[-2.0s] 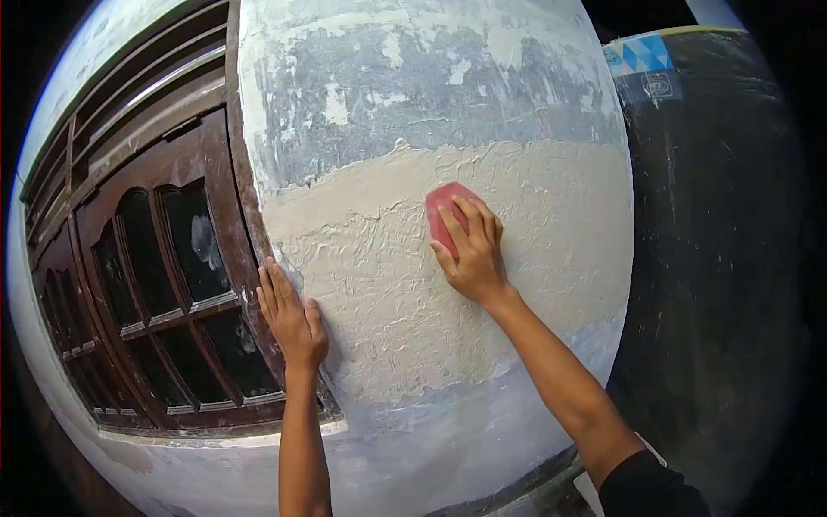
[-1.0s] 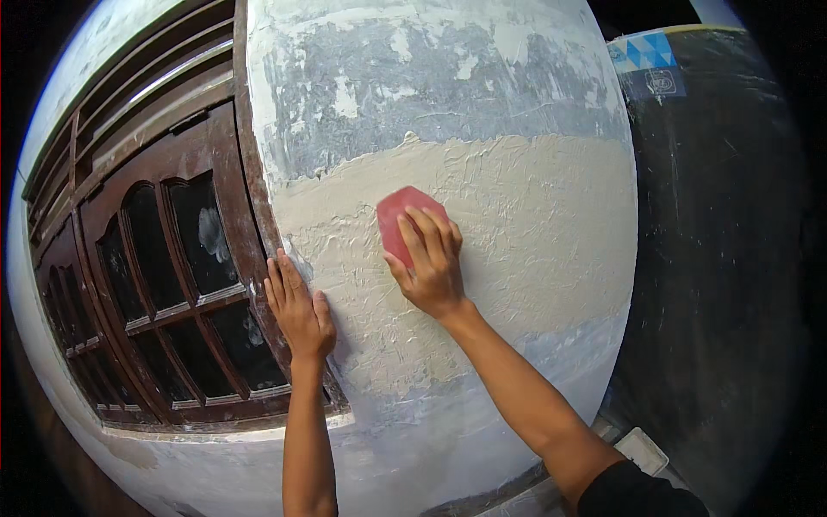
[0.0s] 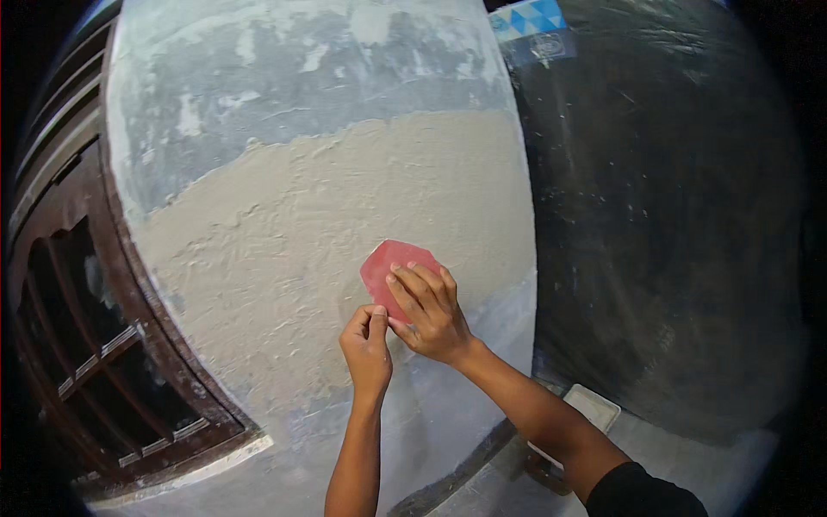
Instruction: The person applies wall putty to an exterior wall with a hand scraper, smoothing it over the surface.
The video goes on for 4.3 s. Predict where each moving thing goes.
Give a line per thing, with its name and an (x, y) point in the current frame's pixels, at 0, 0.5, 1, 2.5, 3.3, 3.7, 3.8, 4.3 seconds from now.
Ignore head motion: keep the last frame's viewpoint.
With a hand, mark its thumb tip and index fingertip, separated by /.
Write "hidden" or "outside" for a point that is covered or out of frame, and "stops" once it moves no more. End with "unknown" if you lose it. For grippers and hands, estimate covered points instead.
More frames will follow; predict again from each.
pink plastic putty scraper: (399, 279) (547, 301) (602, 386) (559, 439) (565, 437) (571, 438) (572, 436) (575, 443)
left hand: (375, 306)/(390, 314) (530, 311)/(527, 323) (583, 384)/(584, 390) (533, 446)/(534, 435) stops
right hand: (387, 318)/(391, 278) (536, 323)/(544, 295) (591, 393)/(604, 375) (552, 452)/(554, 440) (558, 449)/(560, 437) (564, 446)/(568, 437) (564, 443)/(568, 435) (564, 448)/(571, 442)

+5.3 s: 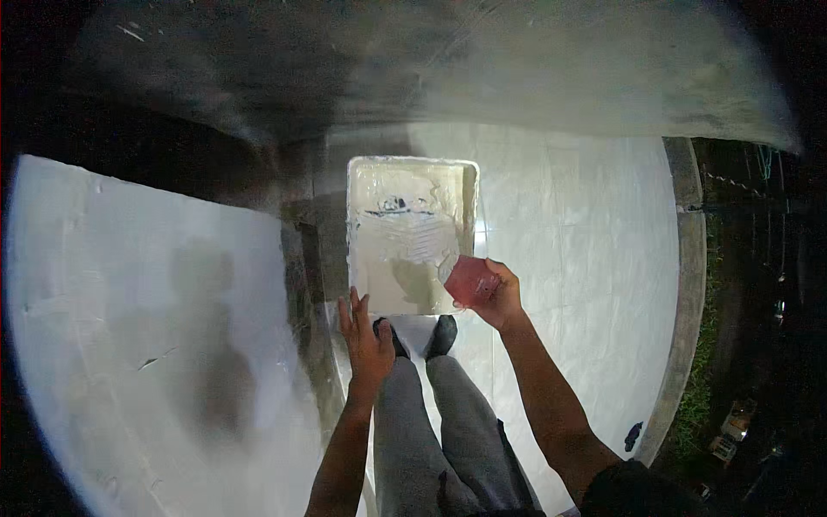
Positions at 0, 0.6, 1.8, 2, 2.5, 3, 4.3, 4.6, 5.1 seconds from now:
pink plastic putty scraper: (470, 280) (546, 268) hidden hidden hidden hidden hidden hidden hidden
left hand: (384, 322)/(364, 297) (331, 316)/(290, 268) unknown
right hand: (491, 258)/(462, 260) (576, 293)/(529, 247) unknown

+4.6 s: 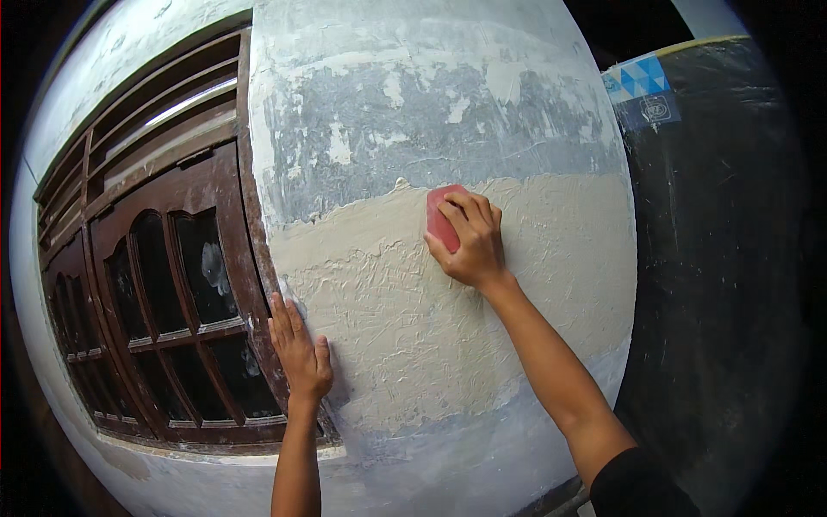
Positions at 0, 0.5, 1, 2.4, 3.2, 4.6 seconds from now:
pink plastic putty scraper: (448, 218) (457, 220) (459, 239) (454, 220) (446, 212) (463, 250)
right hand: (429, 241)/(440, 209) (437, 242)/(448, 210) (444, 254)/(452, 223) (435, 247)/(443, 214) (428, 241)/(436, 209) (447, 270)/(449, 236)

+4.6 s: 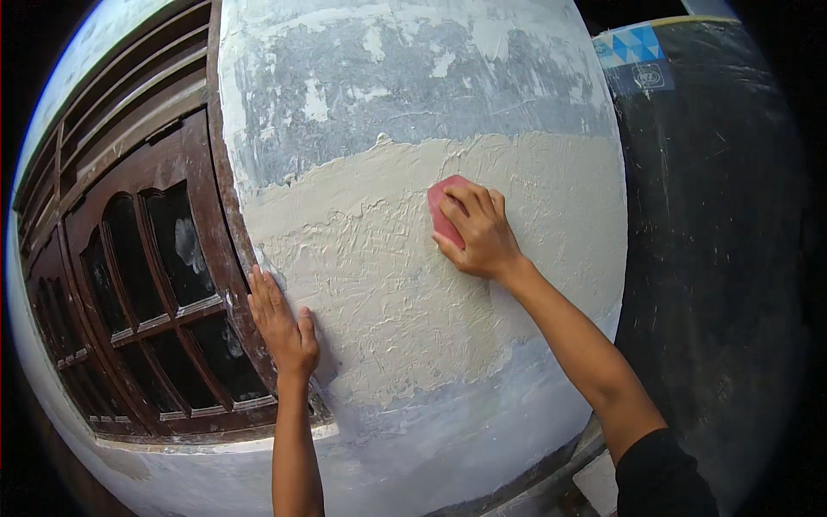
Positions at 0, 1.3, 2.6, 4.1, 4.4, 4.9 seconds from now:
pink plastic putty scraper: (452, 209) (456, 192) (442, 176) (452, 221) (454, 194) (456, 216)
right hand: (436, 231)/(437, 194) (437, 218)/(444, 181) (419, 203)/(430, 165) (435, 237)/(443, 203) (436, 220)/(443, 187) (437, 231)/(443, 197)

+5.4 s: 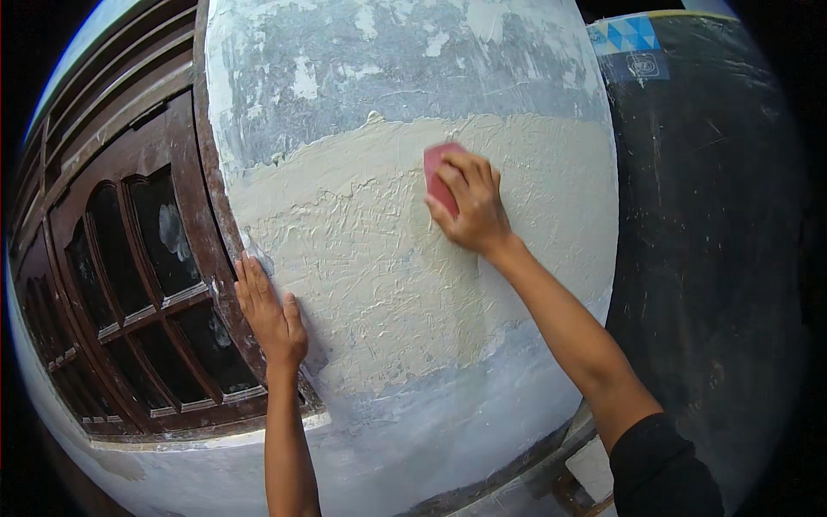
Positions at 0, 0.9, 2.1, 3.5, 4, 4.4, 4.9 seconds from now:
pink plastic putty scraper: (447, 177) (450, 151) (408, 161) (406, 234) (421, 191) (427, 175) (437, 156)
right hand: (428, 199)/(438, 165) (428, 181)/(439, 147) (382, 190)/(395, 153) (380, 248)/(387, 211) (396, 217)/(403, 177) (403, 209)/(410, 173) (415, 190)/(424, 155)

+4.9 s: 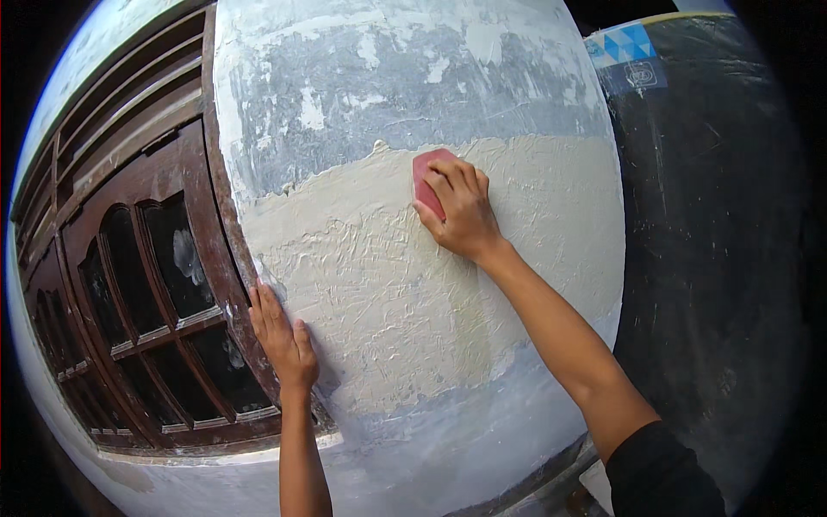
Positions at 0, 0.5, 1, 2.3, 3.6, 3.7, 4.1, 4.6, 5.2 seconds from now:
pink plastic putty scraper: (437, 184) (450, 213) (453, 226) (456, 192) (541, 337) (564, 358) (632, 443) outside (597, 497)
right hand: (417, 217)/(424, 183) (430, 238)/(436, 205) (434, 243)/(438, 209) (440, 216)/(444, 183) (526, 363)/(537, 332) (548, 380)/(561, 352) (620, 449)/(633, 435) outside (585, 501)/(597, 492)

